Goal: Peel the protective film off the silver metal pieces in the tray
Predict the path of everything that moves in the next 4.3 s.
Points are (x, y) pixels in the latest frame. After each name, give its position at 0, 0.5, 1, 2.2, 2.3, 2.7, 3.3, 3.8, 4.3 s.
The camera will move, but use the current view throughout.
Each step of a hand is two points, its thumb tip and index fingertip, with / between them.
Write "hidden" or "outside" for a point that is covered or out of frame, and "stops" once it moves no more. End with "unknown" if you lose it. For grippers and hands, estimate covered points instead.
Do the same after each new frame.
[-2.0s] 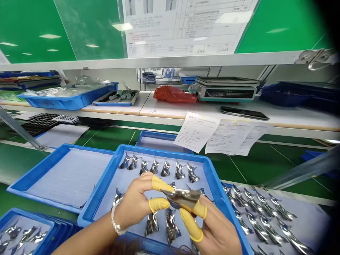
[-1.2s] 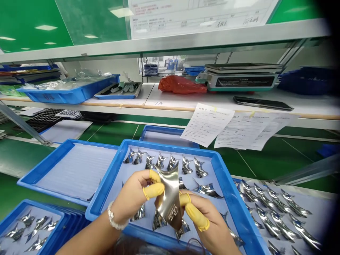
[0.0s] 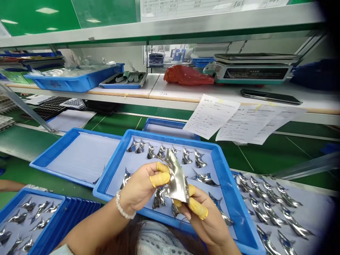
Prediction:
curved silver metal piece: (176, 179) (152, 165) (153, 167) (145, 166) stops
curved silver metal piece: (200, 159) (200, 159) (200, 157) (185, 177) (187, 180) (190, 179) (188, 183) stops
left hand: (174, 175)/(168, 179) (147, 166)/(147, 167) (150, 167)/(149, 167) (181, 180)/(178, 185) (181, 182)/(178, 188) (185, 181)/(179, 186) (185, 169)/(177, 175) (187, 172)/(179, 179) (189, 186)/(182, 184)
right hand: (192, 200)/(182, 203) (203, 185)/(197, 182) (198, 166)/(198, 161) (187, 197)/(182, 184) (185, 199)/(181, 189) (187, 200)/(184, 200) (209, 222)/(196, 211) (207, 215)/(200, 215) (195, 205)/(192, 209)

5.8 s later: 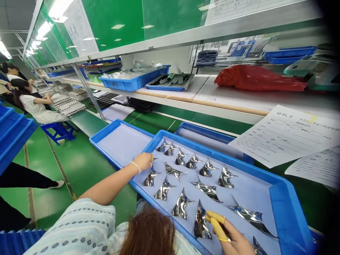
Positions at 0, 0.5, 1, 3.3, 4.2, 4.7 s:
curved silver metal piece: (152, 161) hidden hidden (143, 168) stops
curved silver metal piece: (226, 177) (226, 177) (226, 177) (210, 187) (216, 206) (215, 210)
left hand: (150, 163)/(150, 159) (146, 168)/(147, 166) (157, 173)/(155, 170) (205, 194)/(206, 191) (215, 212)/(206, 212) (218, 198)/(206, 201)

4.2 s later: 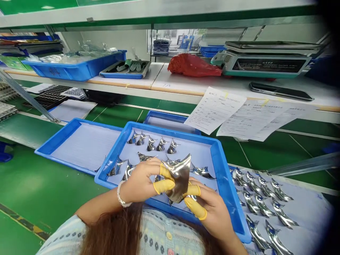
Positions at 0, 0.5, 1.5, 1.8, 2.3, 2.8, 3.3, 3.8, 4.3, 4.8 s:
curved silver metal piece: (179, 177) (179, 181) (186, 152) (204, 149) (201, 154) stops
curved silver metal piece: (172, 147) (172, 147) (172, 147) (172, 147) (172, 146) (166, 142) (132, 140) (119, 140) (112, 136) (112, 138)
left hand: (177, 185)/(171, 186) (178, 172)/(172, 176) (166, 160)/(167, 157) (160, 157)/(162, 154) (160, 158)/(163, 157) (161, 156)/(163, 154) (137, 146)/(136, 153) (115, 148)/(124, 155) (120, 144)/(120, 149) (125, 138)/(124, 148)
right hand: (183, 198)/(178, 199) (200, 201)/(183, 199) (191, 159)/(189, 161) (202, 157)/(202, 157) (171, 152)/(173, 149) (173, 145)/(172, 143) (149, 158)/(148, 157) (132, 159)/(130, 161) (127, 156)/(125, 157) (126, 152)/(127, 157)

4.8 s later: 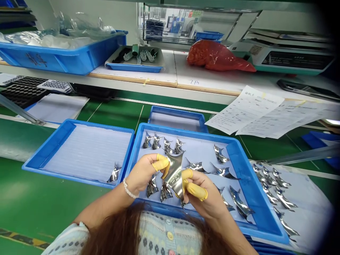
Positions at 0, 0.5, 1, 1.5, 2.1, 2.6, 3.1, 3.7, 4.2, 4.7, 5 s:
curved silver metal piece: (175, 174) (176, 174) (199, 150) (204, 146) (207, 153) stops
curved silver metal piece: (178, 146) (178, 146) (178, 146) (178, 146) (177, 152) (178, 168) (194, 185) (192, 181) (196, 185) (194, 180) (203, 189)
left hand: (172, 160)/(165, 170) (177, 166)/(170, 169) (176, 171)/(177, 169) (176, 173)/(178, 173) (168, 159)/(169, 156) (184, 176)/(181, 176) (191, 203)/(184, 196) (189, 181)/(179, 191) (191, 169)/(180, 175) (188, 181)/(182, 178) (196, 201)/(185, 195)
right hand: (187, 185)/(179, 186) (184, 184)/(178, 183) (202, 158)/(199, 159) (187, 150)/(190, 150) (189, 153)/(186, 159) (191, 185)/(183, 173) (187, 193)/(181, 190) (191, 199)/(185, 195) (208, 202)/(195, 196) (196, 198)/(190, 192) (195, 200)/(189, 194)

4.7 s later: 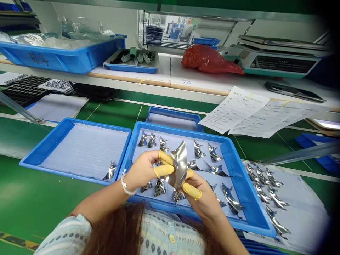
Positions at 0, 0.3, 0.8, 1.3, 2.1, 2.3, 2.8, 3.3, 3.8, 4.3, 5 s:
curved silver metal piece: (178, 166) (184, 171) (179, 143) (179, 143) (179, 146) stops
curved silver metal piece: (164, 145) (164, 145) (164, 145) (164, 145) (166, 155) (170, 161) (174, 168) (161, 162) (161, 158) (161, 159) (163, 143)
left hand: (175, 169)/(171, 168) (180, 185)/(172, 182) (159, 153)/(161, 147) (155, 152)/(157, 148) (163, 155)/(163, 157) (164, 164)/(163, 171) (166, 177)/(163, 178) (161, 165)/(157, 166) (161, 156)/(157, 161) (163, 161)/(161, 162) (148, 152)/(150, 151)
right hand: (183, 185)/(178, 181) (181, 187)/(178, 184) (187, 153)/(183, 150) (167, 151)/(170, 150) (178, 167)/(173, 173) (177, 179)/(173, 181) (176, 181)/(173, 180) (171, 186)/(168, 187) (178, 188)/(173, 188) (186, 179)/(177, 184) (167, 150)/(168, 150)

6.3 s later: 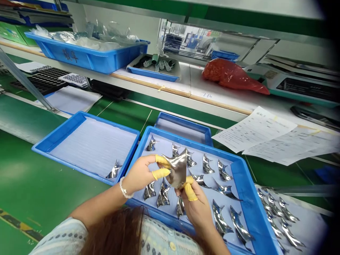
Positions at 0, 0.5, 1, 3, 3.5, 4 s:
curved silver metal piece: (177, 169) (190, 190) (198, 189) hidden (247, 195) outside
left hand: (169, 170)/(169, 167) (181, 199)/(176, 190) (182, 201)/(178, 195) unknown
right hand: (184, 183)/(178, 188) (180, 193)/(173, 195) unknown

